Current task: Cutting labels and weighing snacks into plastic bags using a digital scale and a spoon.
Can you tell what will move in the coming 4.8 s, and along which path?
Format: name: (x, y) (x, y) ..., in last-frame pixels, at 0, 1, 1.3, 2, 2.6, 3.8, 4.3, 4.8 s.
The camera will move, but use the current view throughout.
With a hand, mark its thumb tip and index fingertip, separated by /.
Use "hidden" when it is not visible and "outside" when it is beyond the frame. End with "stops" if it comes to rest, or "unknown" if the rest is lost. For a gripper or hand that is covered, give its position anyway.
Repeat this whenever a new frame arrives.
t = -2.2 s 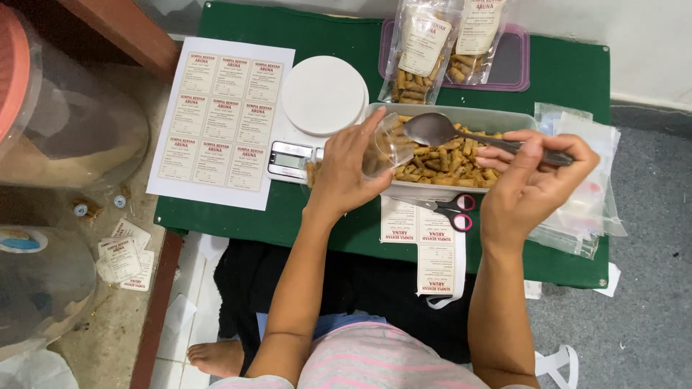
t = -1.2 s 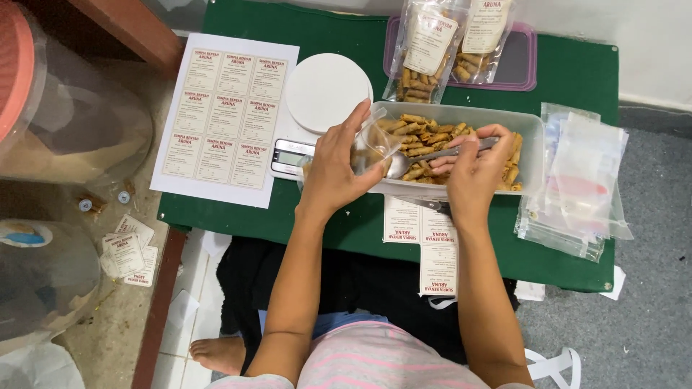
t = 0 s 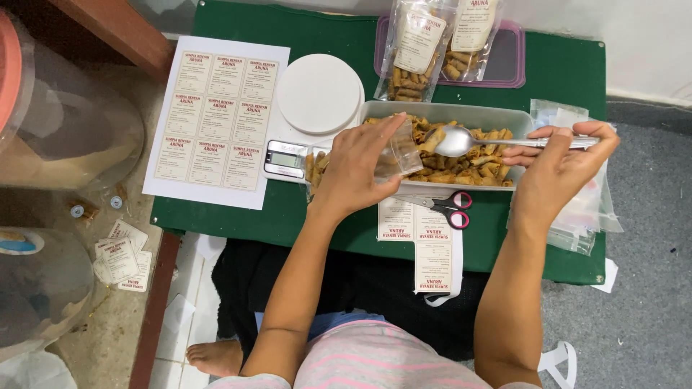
metal spoon: (510, 142) (453, 157) (438, 164) (468, 156) (461, 147) (472, 150) (462, 157) (539, 163)
right hand: (568, 131)/(575, 132) (498, 161)/(513, 167) (464, 162)/(478, 168) (511, 148)/(521, 136) (505, 140)/(511, 134) (522, 144)/(530, 136) (515, 155)/(522, 152) (607, 164)/(615, 163)

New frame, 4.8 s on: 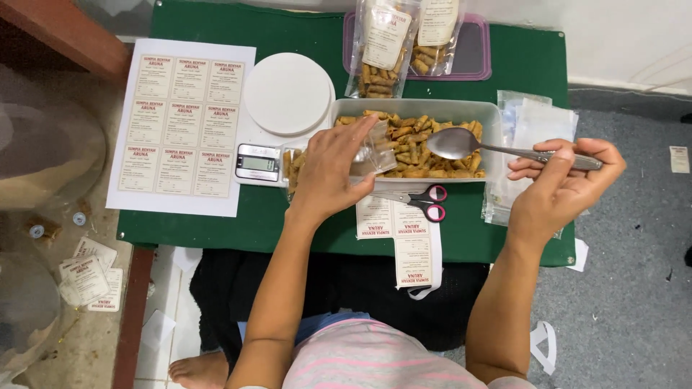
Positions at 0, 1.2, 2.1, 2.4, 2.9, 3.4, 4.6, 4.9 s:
metal spoon: (508, 151) (499, 137) (477, 140) (422, 148) (444, 146) (478, 141) (449, 137) (441, 141)
right hand: (571, 150)/(578, 148) (545, 132)/(542, 129) (528, 130)/(536, 129) (460, 145)/(461, 137) (496, 150)/(501, 146) (518, 134)/(519, 125) (490, 120)/(489, 115) (484, 125)/(486, 119)

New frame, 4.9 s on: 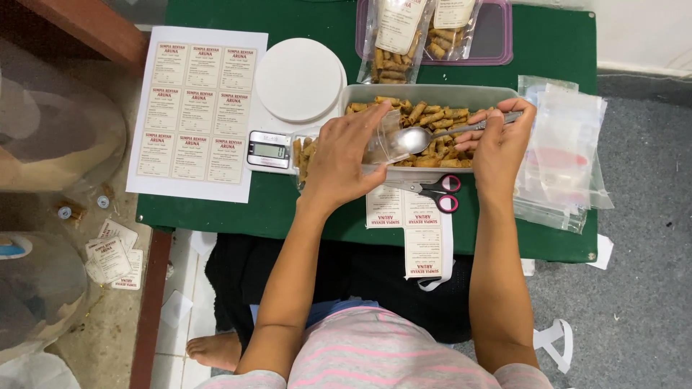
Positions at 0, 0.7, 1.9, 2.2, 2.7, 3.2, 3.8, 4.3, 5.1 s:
metal spoon: (454, 130) (469, 123) (491, 135) (483, 132) (479, 130) (450, 131) (455, 127) (472, 133) (437, 152)
right hand: (500, 113)/(503, 106) (523, 109)/(529, 104) (532, 122)/(535, 114) (530, 113)/(532, 101) (531, 114)/(538, 105) (491, 116)/(496, 111) (503, 120)/(512, 115) (527, 121)/(533, 124) (479, 149)/(494, 152)

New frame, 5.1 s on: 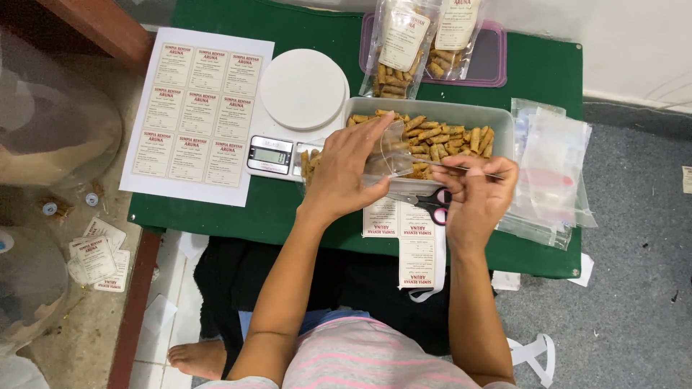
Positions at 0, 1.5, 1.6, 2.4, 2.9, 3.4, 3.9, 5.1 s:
metal spoon: (438, 164) (486, 147) (489, 149) (475, 167) (488, 160) (545, 155) (527, 148) (515, 142)
right hand: (478, 164)/(492, 167) (530, 148)/(536, 147) (536, 151)/(545, 151) (518, 175)/(529, 181) (547, 166)/(555, 172) (583, 154)/(579, 148) (557, 147)/(555, 138) (562, 139)/(565, 134)

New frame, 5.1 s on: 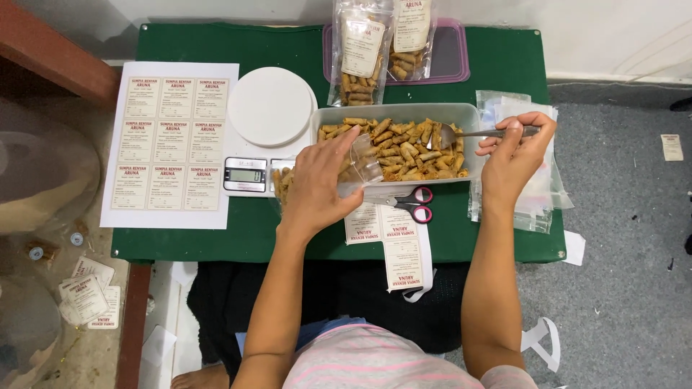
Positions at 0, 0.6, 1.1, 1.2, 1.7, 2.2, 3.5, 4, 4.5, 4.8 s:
metal spoon: (479, 133) (466, 127) (456, 133) (457, 132) (434, 133) (424, 134) (454, 156) stops
clear unlabeled plastic snack bag: (328, 172) (328, 171) (329, 171) (329, 171) (331, 168) (331, 157) (410, 191) (359, 186) (272, 254) (248, 228)
left hand: (359, 193)/(358, 130) (359, 191)/(360, 130) (360, 190)/(359, 129) (360, 191)/(359, 129) (361, 190)/(353, 124) (345, 181)/(308, 116) (432, 251)/(363, 153) (374, 209)/(361, 169) (247, 269)/(241, 243) (208, 234)/(186, 203)
right hand: (523, 125)/(525, 120) (508, 115)/(508, 112) (495, 118)/(501, 111) (496, 119)/(503, 112) (477, 113)/(483, 103) (473, 125)/(482, 127) (361, 233)/(377, 182) (359, 235)/(361, 182) (321, 267)/(326, 261) (308, 241)/(309, 224)

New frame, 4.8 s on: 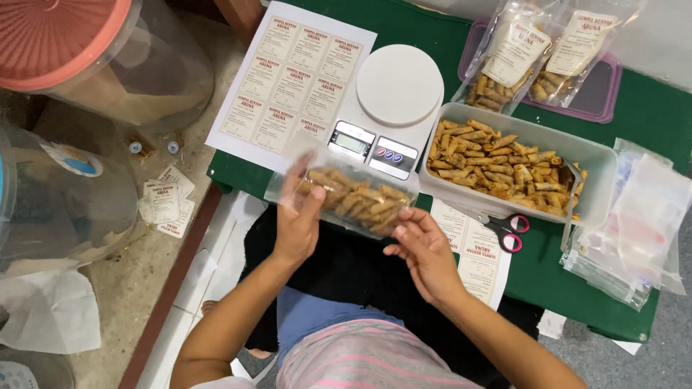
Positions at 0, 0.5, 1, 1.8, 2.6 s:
clear unlabeled plastic snack bag: (346, 197) (362, 87) (385, 72) (391, 77) (391, 77)
left hand: (322, 189)/(306, 153) (313, 71)/(309, 60) (339, 60)/(341, 53) (330, 62)/(315, 40) (336, 102)/(325, 68)
right hand: (398, 229)/(401, 213) (412, 138)/(418, 112) (415, 127)/(436, 111) (433, 197)/(424, 177) (554, 221)/(546, 214)

